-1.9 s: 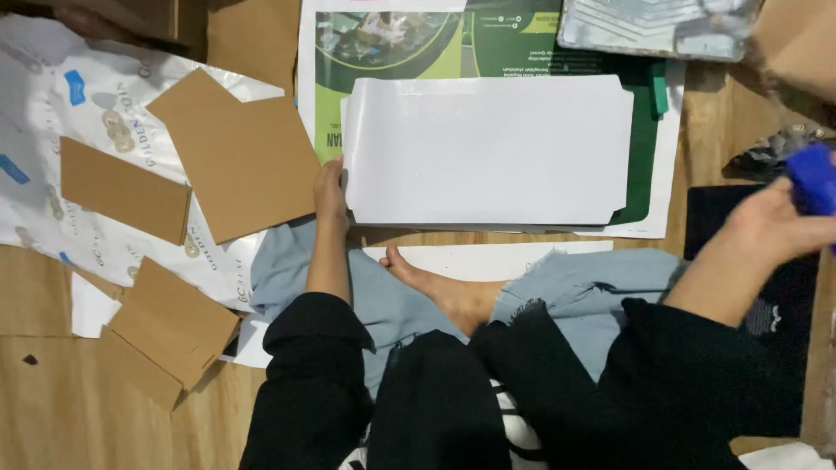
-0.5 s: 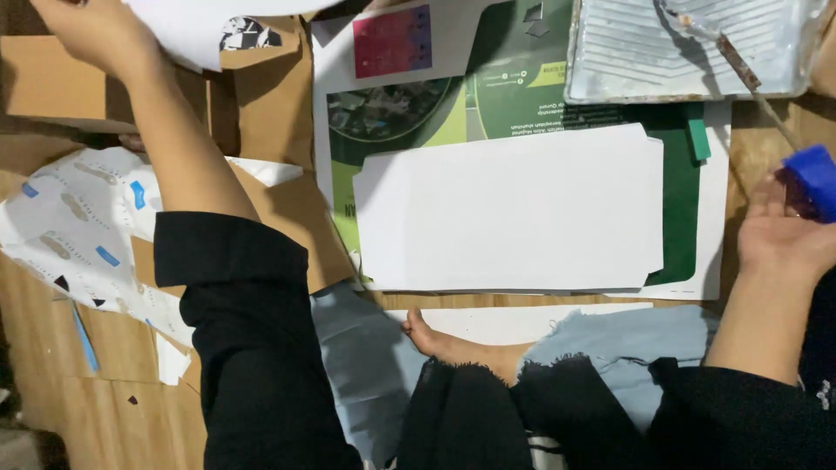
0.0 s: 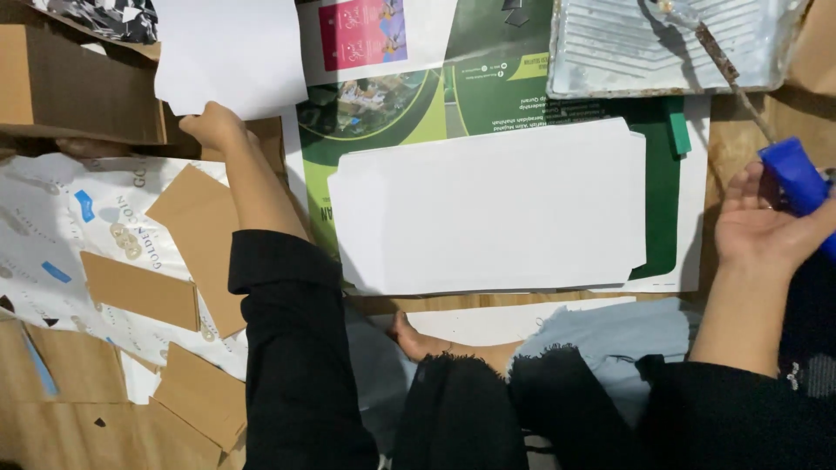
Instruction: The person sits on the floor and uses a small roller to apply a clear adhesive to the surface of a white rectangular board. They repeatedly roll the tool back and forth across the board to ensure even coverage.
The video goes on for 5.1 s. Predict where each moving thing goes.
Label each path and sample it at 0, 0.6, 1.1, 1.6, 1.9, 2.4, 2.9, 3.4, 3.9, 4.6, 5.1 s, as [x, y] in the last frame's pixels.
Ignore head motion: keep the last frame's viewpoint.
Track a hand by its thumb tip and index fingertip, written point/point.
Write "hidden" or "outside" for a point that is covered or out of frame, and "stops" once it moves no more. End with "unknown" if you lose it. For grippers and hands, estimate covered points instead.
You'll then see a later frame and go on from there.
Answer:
small paint roller with blue handle: [755, 117] [781, 137] [698, 73] [694, 70] [680, 150] [710, 30] [688, 38] [678, 37] [722, 41] [658, 41] [613, 203]
left hand: [210, 117]/[202, 109] [322, 204]/[292, 189] [438, 257]/[421, 221] [442, 262]/[422, 219] [440, 261]/[420, 218] [439, 260]/[400, 210] [447, 267]/[404, 210] [447, 267]/[404, 209] [447, 266]/[404, 209] [445, 266]/[403, 208] [446, 257]/[406, 204]
right hand: outside/[791, 172] [829, 193]/outside [654, 130]/[664, 113] [664, 113]/[668, 104] [651, 208]/[660, 204] [692, 79]/[700, 64] [675, 60]/[687, 52] [671, 78]/[668, 65] [713, 55]/[715, 55] [650, 63]/[653, 57] [601, 267]/[605, 269]

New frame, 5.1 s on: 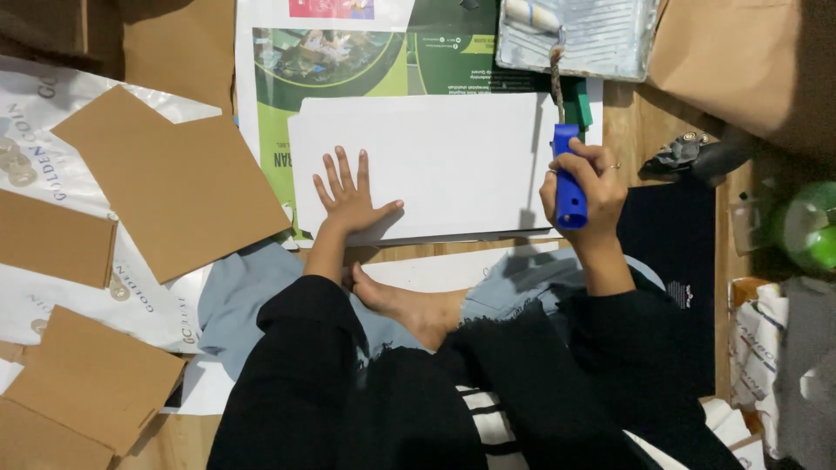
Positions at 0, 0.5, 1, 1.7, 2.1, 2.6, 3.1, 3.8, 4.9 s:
small paint roller with blue handle: [562, 115] [553, 61] [550, 111] [551, 122] [528, 132] [494, 147] [580, 119] [486, 100] [746, 134]
left hand: [404, 201]/[364, 152] [402, 198]/[362, 151] [402, 195]/[362, 150] [388, 182]/[360, 146] [373, 175]/[354, 140] [333, 169]/[326, 140] [327, 176]/[310, 144] [339, 176]/[304, 141] [351, 176]/[323, 144]
right hand: [551, 172]/[555, 171] [529, 110]/[539, 100] [535, 168]/[538, 158] [536, 180]/[541, 167] unknown

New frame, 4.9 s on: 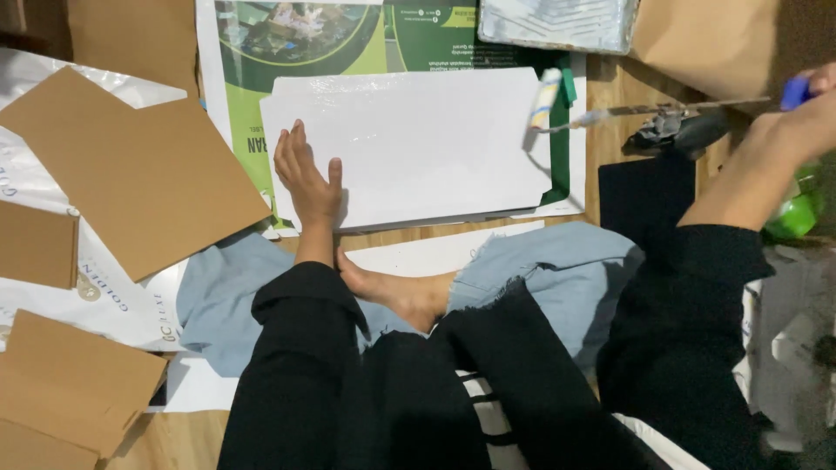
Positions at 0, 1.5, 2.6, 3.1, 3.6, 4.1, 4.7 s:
small paint roller with blue handle: [731, 102] [623, 193] [744, 173] [733, 126] [740, 164] [736, 203] [723, 195]
left hand: [334, 156]/[302, 122] [334, 155]/[305, 123] [337, 153]/[309, 123] [339, 152]/[310, 121] [338, 153]/[311, 122] [319, 150]/[305, 128] [315, 150]/[310, 134]
right hand: outside/[822, 88] [702, 165]/[708, 174] outside outside/[828, 116] outside/[828, 166] outside/[827, 201] [835, 171]/[822, 180]

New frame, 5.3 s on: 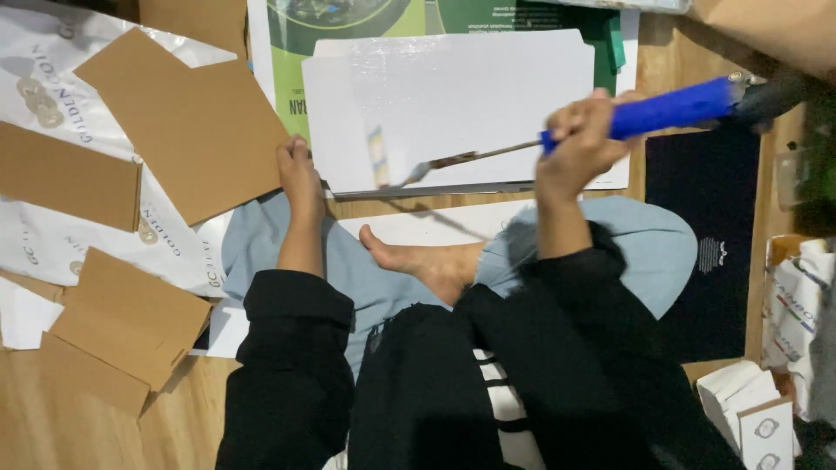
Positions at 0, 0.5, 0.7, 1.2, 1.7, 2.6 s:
small paint roller with blue handle: [533, 144] [617, 164] [491, 161] [526, 143] [347, 116] [376, 110]
left hand: [298, 137]/[300, 134] [329, 127]/[307, 113] [318, 127]/[297, 110] [288, 128]/[307, 126] [264, 120]/[280, 137] [274, 124]/[286, 133]
right hand: [606, 93]/[623, 94] [708, 120]/[725, 127] [563, 113]/[581, 121] [559, 146]/[582, 132] [376, 141]/[380, 153] [408, 111]/[426, 129]

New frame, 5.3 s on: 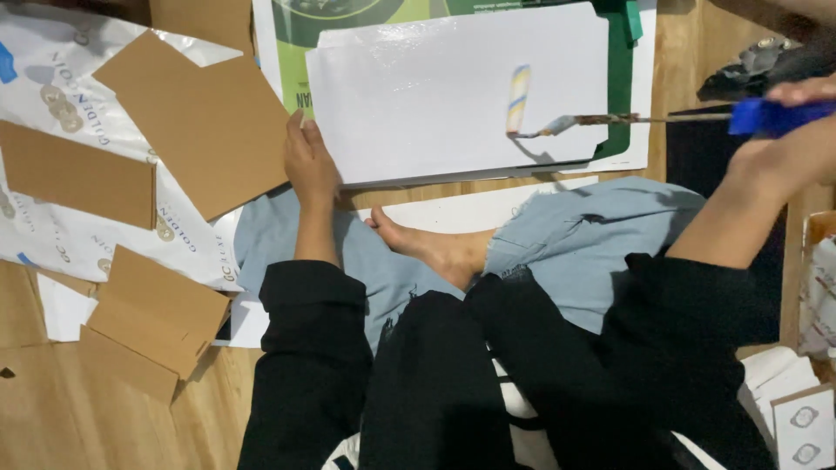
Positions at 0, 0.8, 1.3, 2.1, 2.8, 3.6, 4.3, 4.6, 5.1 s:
small paint roller with blue handle: hidden [490, 101] [555, 111] [645, 99] [676, 69] [685, 147] [723, 132] [654, 109] [803, 138]
left hand: [306, 121]/[302, 110] [316, 121]/[316, 117] [312, 133]/[314, 120] [312, 131]/[318, 126] [305, 138]/[317, 126] [318, 145]/[315, 136] stops

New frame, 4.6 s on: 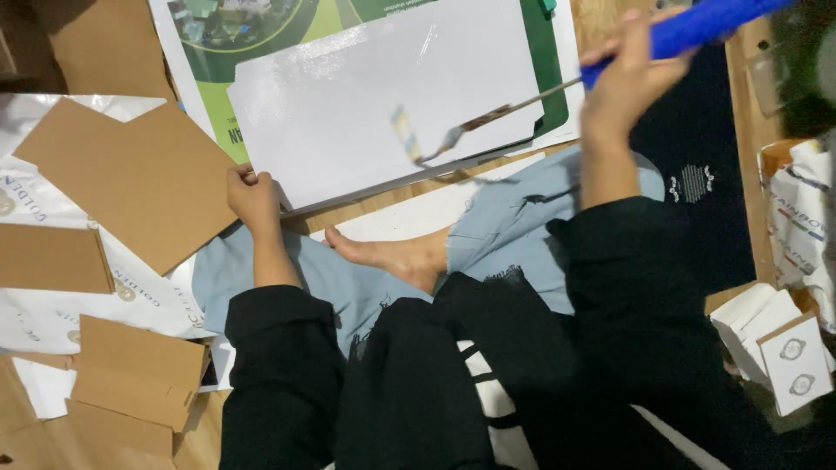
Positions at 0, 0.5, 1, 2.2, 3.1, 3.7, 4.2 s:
small paint roller with blue handle: [572, 82] [719, 85] [687, 11] outside outside outside outside
white sheet with notched corners: [388, 99] [388, 99] [393, 101] outside outside stops
left hand: [258, 181]/[254, 171] [257, 180]/[251, 174] [237, 150]/[226, 161] outside [236, 87]/[186, 46] [319, 169]/[290, 121] [321, 172]/[292, 122]
right hand: [637, 16]/[674, 13] [833, 32]/[810, 51] [800, 47]/[786, 20] outside outside outside outside

